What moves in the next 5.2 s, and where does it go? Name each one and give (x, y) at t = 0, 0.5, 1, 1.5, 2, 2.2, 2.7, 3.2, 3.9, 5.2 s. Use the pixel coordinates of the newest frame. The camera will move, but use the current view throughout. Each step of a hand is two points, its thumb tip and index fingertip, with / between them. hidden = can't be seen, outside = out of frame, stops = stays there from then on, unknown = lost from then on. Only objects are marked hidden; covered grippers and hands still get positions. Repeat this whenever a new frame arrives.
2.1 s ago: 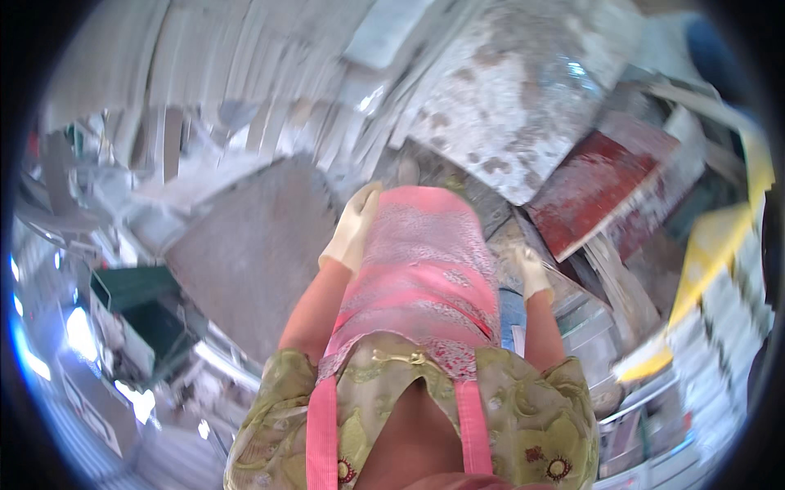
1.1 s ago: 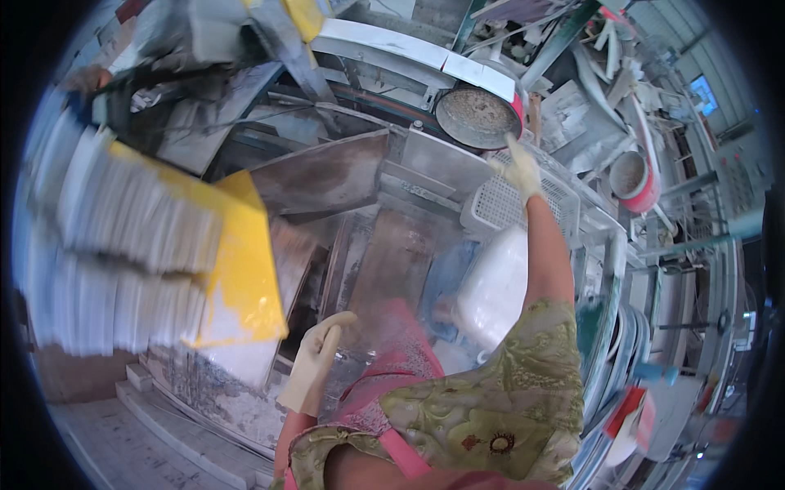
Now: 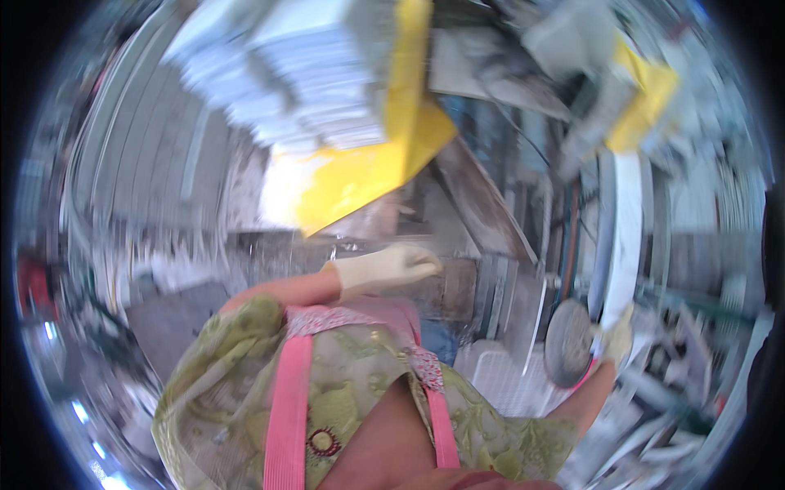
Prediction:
stack of white square tiles: (612, 318) (362, 183) (294, 168) (283, 160) (293, 166) (301, 149) (300, 141) (304, 165) (296, 170) (291, 170)
white square tile: hidden hidden (610, 308) (625, 306) (627, 282) (622, 259) (516, 226) (301, 174) hidden hidden
white square tile: hidden hidden hidden hidden hidden hidden hidden hidden (624, 232) (615, 264)
left hand: (433, 272)/(435, 268) (394, 219)/(395, 186) (289, 169)/(287, 170) (283, 160)/(276, 158) (267, 162)/(273, 152) (302, 165)/(293, 163) (314, 150)/(311, 158) (320, 150)/(319, 167) (295, 162)/(280, 149) (287, 158)/(276, 151)
right hand: (597, 330)/(632, 305) (381, 200)/(380, 138) (449, 228)/(453, 193) (603, 310)/(628, 290) (604, 286)/(628, 259) (608, 274)/(631, 242) (551, 206)/(549, 194) (320, 171)/(334, 158) (598, 219)/(600, 212) (612, 287)/(630, 253)

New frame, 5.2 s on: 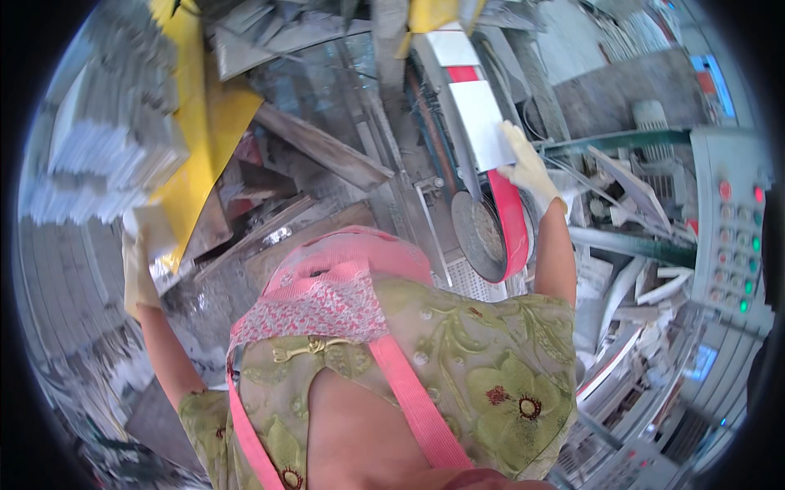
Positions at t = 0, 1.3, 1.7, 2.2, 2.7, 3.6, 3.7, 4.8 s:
stack of white square tiles: (152, 229) (151, 234) (159, 225) (155, 229) (158, 220) (142, 216) (139, 217) (147, 241)
white square tile: (491, 145) (482, 97) (203, 205) (159, 217) hidden hidden hidden hidden
left hand: (141, 223)/(134, 221) (140, 228)/(136, 226) (155, 218)/(144, 214) (148, 209)/(157, 216) (162, 209)/(147, 219) (158, 213)/(139, 210) (158, 214)/(141, 208) (139, 235)/(119, 243)
right hand: (500, 168)/(503, 126) (473, 103)/(489, 97) (198, 205)/(207, 196) (153, 255)/(162, 214) (195, 266)/(195, 222) (163, 214)/(154, 209) (161, 214)/(148, 207) (428, 47)/(455, 33)

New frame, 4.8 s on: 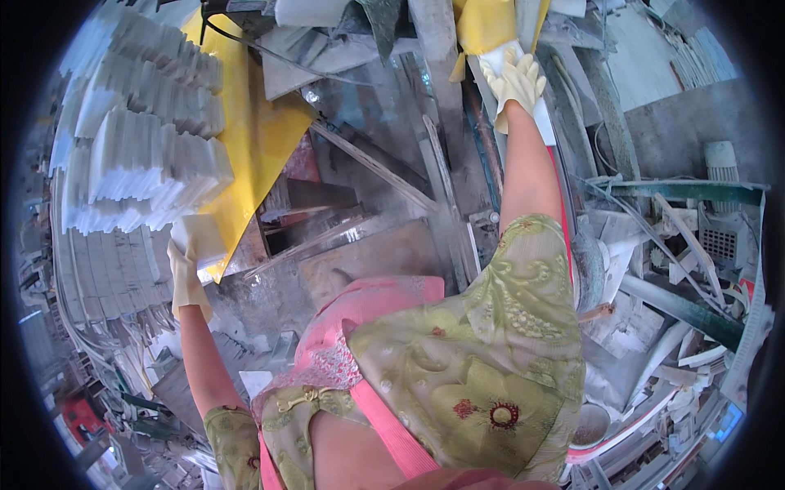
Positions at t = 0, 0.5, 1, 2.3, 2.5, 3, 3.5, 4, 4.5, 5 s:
stack of white square tiles: (199, 238) (199, 225) (201, 225) (202, 231) (208, 229) (206, 226) (203, 234) (206, 236) (224, 212) (192, 256)
white square tile: (504, 66) (528, 132) (540, 180) (550, 125) (427, 148) (218, 206) hidden hidden hidden hidden
left hand: (190, 233)/(172, 236) (190, 219)/(177, 221) (192, 216)/(182, 215) (205, 222)/(190, 214) (207, 218)/(190, 223) (203, 218)/(195, 228) (179, 229)/(191, 240) (200, 219)/(196, 231) (217, 208)/(205, 223) (180, 274)/(195, 256)
right hand: (483, 66)/(512, 50) (513, 144)/(532, 122) (542, 212)/(547, 169) (534, 136)/(547, 127) (426, 138)/(430, 133) (205, 227)/(220, 213) (231, 249)/(231, 218) (232, 244)/(232, 216) (236, 236)/(231, 207) (201, 257)/(209, 233)

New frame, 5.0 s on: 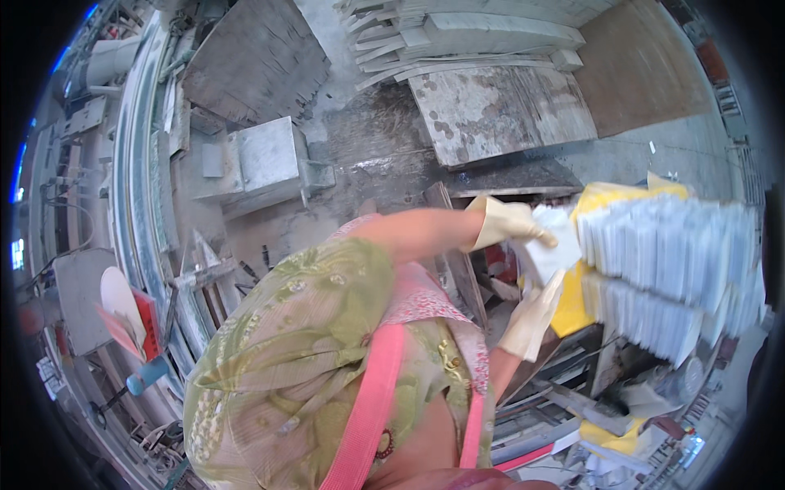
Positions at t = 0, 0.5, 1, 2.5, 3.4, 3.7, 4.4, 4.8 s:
stack of white square tiles: (549, 243) (425, 45) (406, 23) (416, 36) (421, 25) (423, 23) (416, 34) (414, 35)
left hand: (553, 249)/(544, 237) (419, 51)/(415, 62) (397, 27)/(398, 37) (406, 41)/(397, 52) (406, 33)/(399, 48) (397, 32)/(393, 35) (406, 36)/(396, 44) (396, 51)/(397, 45)
right hand: (551, 273)/(556, 264) (513, 111)/(515, 109) (471, 113)/(466, 121) (429, 66)/(433, 68) (437, 29)/(435, 48) (433, 36)/(439, 37) (438, 53)/(429, 60) (428, 53)/(422, 58)

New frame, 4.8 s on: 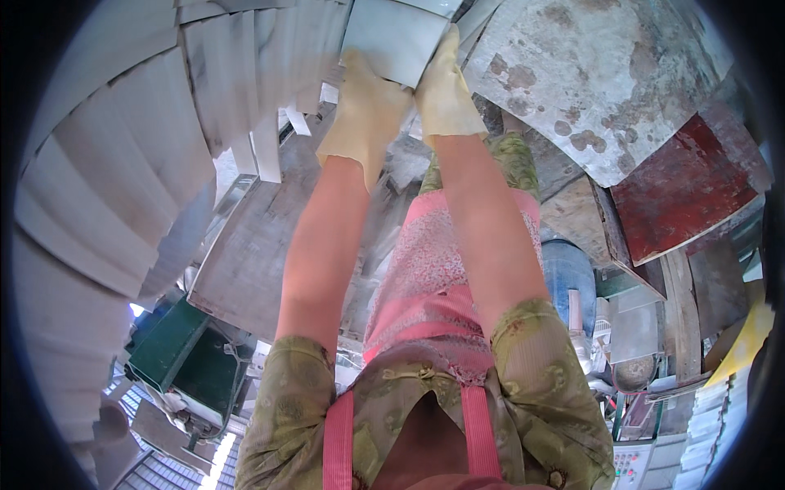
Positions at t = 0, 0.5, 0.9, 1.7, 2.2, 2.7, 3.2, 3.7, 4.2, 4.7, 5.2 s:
left hand: (407, 89)/(384, 61) (384, 69)/(389, 69) (379, 57)/(389, 68) (366, 85)/(370, 93) (387, 205)/(391, 199) (403, 182)/(405, 175) (445, 165)/(445, 157) (404, 79)/(404, 67) (404, 48)/(403, 45) (390, 59)/(389, 53) (433, 187)/(432, 177)
right hand: (454, 27)/(443, 22) (448, 87)/(452, 55) (451, 12)/outside (612, 188)/(604, 175) (600, 280)/(604, 266) (614, 315)/(615, 299) (584, 328)/(581, 318) (570, 321)/(572, 310) (552, 300)/(554, 288) (556, 294)/(556, 279) (584, 334)/(584, 320)

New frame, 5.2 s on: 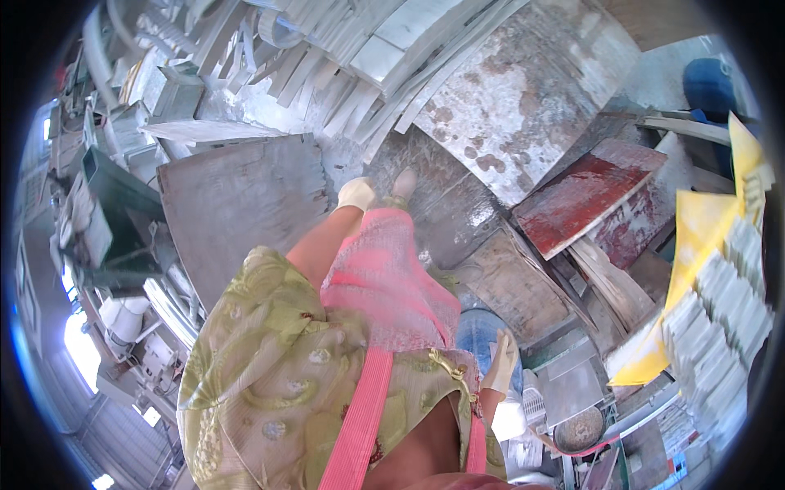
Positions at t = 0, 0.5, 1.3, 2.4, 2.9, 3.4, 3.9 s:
white square tile: hidden hidden (610, 420) hidden (384, 90) (380, 59) (379, 60)
left hand: (369, 187)/(370, 185) (491, 259)/(483, 256) (609, 404)/(608, 395) (623, 238)/(636, 224) (376, 112)/(384, 113) (383, 76)/(385, 78) (379, 73)/(384, 91)
right hand: (508, 335)/(506, 330) (520, 394)/(527, 390) (609, 422)/(603, 422) unknown

